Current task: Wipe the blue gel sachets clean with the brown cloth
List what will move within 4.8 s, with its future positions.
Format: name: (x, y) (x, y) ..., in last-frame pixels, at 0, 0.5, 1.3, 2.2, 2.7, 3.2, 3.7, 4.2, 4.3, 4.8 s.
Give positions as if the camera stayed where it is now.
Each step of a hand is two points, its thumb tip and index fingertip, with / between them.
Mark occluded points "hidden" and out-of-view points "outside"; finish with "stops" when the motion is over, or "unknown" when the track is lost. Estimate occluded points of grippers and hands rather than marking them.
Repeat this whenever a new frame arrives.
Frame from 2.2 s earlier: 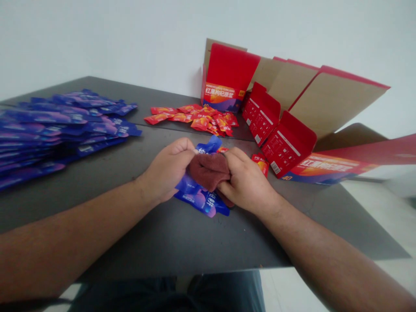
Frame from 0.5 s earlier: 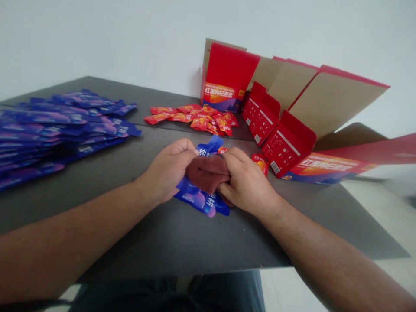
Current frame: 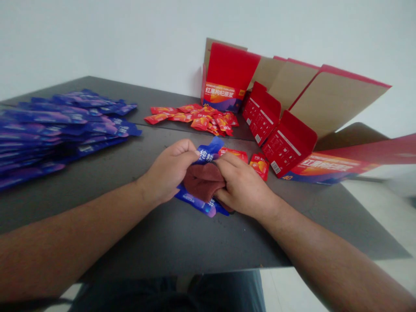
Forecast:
brown cloth: (203, 181) (206, 176) (208, 174) (196, 198) (200, 188) (206, 175) (202, 184) (194, 201) (199, 190) (218, 162)
blue gel sachet: (200, 162) (200, 162) (198, 165) (199, 165) (198, 165) (196, 167) (199, 164) (198, 167) (198, 166) (197, 174)
right hand: (215, 182)/(210, 176) (216, 178)/(212, 173) (217, 177)/(212, 170) (206, 193)/(201, 189) (214, 183)/(210, 179) (217, 178)/(213, 173) (209, 181)/(203, 173) (205, 193)/(199, 188) (210, 186)/(202, 180) (225, 170)/(225, 167)

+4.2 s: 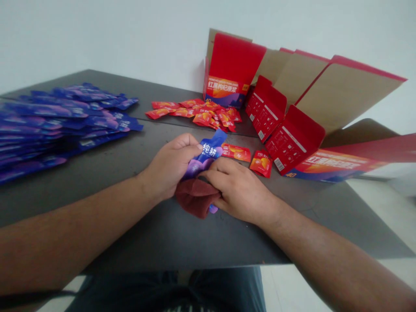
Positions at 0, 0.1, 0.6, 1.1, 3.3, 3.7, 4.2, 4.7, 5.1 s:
brown cloth: (196, 197) (201, 186) (221, 157) (227, 151) (198, 187) (195, 197) (224, 153) (225, 154) (204, 178)
blue gel sachet: (200, 162) (201, 161) (199, 170) (200, 170) (199, 160) (199, 160) (197, 168) (199, 172) (199, 158)
right hand: (207, 189)/(201, 184) (212, 182)/(205, 176) (228, 166)/(228, 163) (229, 159)/(228, 150) (210, 184)/(206, 180) (207, 188)/(203, 182) (229, 163)/(231, 158) (231, 160)/(232, 153) (217, 181)/(216, 178)

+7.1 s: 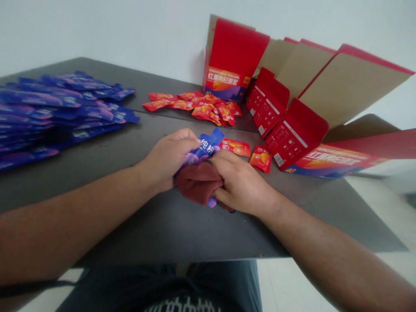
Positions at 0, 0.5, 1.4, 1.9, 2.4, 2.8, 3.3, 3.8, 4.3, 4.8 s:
brown cloth: (198, 182) (209, 164) (255, 136) (239, 159) (246, 147) (244, 148) (245, 136) (222, 150) (218, 157) (205, 176)
blue gel sachet: (198, 153) (197, 158) (201, 151) (191, 165) (211, 154) (214, 159) (212, 156) (207, 157) (204, 158) (205, 152)
left hand: (204, 146)/(196, 146) (205, 146)/(196, 146) (204, 138)/(200, 143) (210, 150)/(205, 168) (208, 140)/(205, 147) (209, 151)/(204, 155) (205, 150)/(200, 153) (203, 151)/(197, 150) stops
right hand: (213, 181)/(208, 178) (219, 170)/(218, 167) (252, 124)/(246, 123) (233, 160)/(229, 147) (239, 136)/(236, 133) (236, 138)/(234, 135) (238, 140)/(243, 131) (231, 158)/(231, 154) (228, 163)/(227, 158) (221, 174)/(218, 170)

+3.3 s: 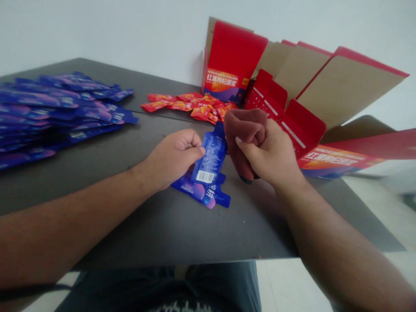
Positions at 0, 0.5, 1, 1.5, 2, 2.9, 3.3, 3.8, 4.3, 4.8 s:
brown cloth: (244, 137) (221, 151) (216, 158) (204, 177) (197, 189) (222, 147) (225, 147) (208, 168) (197, 187) (200, 179)
blue gel sachet: (211, 157) (205, 158) (203, 158) (203, 153) (205, 152) (202, 160) (201, 159) (203, 151) stops
right hand: (237, 141)/(241, 132) (229, 159)/(229, 155) (226, 164)/(225, 159) (220, 175)/(216, 171) (215, 182)/(210, 178) (227, 159)/(229, 155) (229, 156)/(229, 150) (221, 172)/(217, 166) (213, 182)/(209, 178) (216, 179)/(212, 174)

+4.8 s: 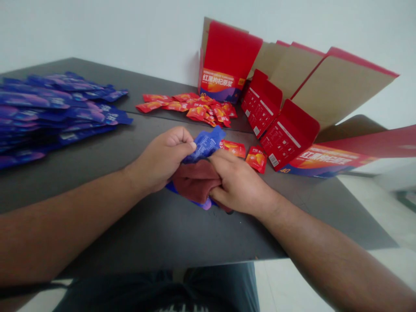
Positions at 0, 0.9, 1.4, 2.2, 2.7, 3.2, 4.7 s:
brown cloth: (196, 180) (225, 145) (224, 145) (209, 162) (217, 150) (222, 146) (225, 143)
blue gel sachet: (200, 151) (198, 162) (197, 161) (195, 157) (196, 161) stops
right hand: (211, 180)/(208, 175) (224, 153)/(226, 145) (224, 154)/(225, 146) (215, 171)/(213, 164) (218, 162)/(217, 152) (221, 156)/(220, 144) (224, 153)/(224, 141)

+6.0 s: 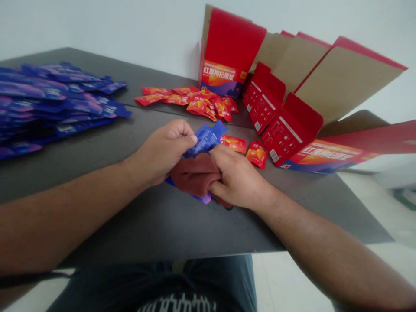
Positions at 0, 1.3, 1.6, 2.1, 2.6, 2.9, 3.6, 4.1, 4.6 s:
brown cloth: (195, 174) (229, 135) (237, 130) (231, 138) (226, 142) (226, 142) (224, 142) (233, 133) (222, 153)
blue gel sachet: (200, 145) (198, 154) (196, 145) (147, 138) (78, 164) (76, 149) (68, 126) (67, 134) (67, 134)
left hand: (198, 141)/(191, 141) (197, 141)/(191, 141) (195, 136)/(190, 138) (141, 127)/(135, 132) (74, 170)/(80, 173) (78, 155)/(82, 158) (86, 133)/(79, 131) (156, 145)/(155, 145) (198, 147)/(189, 137)
right hand: (212, 174)/(208, 169) (226, 142)/(227, 129) (234, 133)/(234, 124) (229, 138)/(229, 126) (224, 141)/(222, 129) (225, 142)/(222, 128) (225, 144)/(220, 128) (230, 136)/(230, 125) (218, 149)/(216, 148)

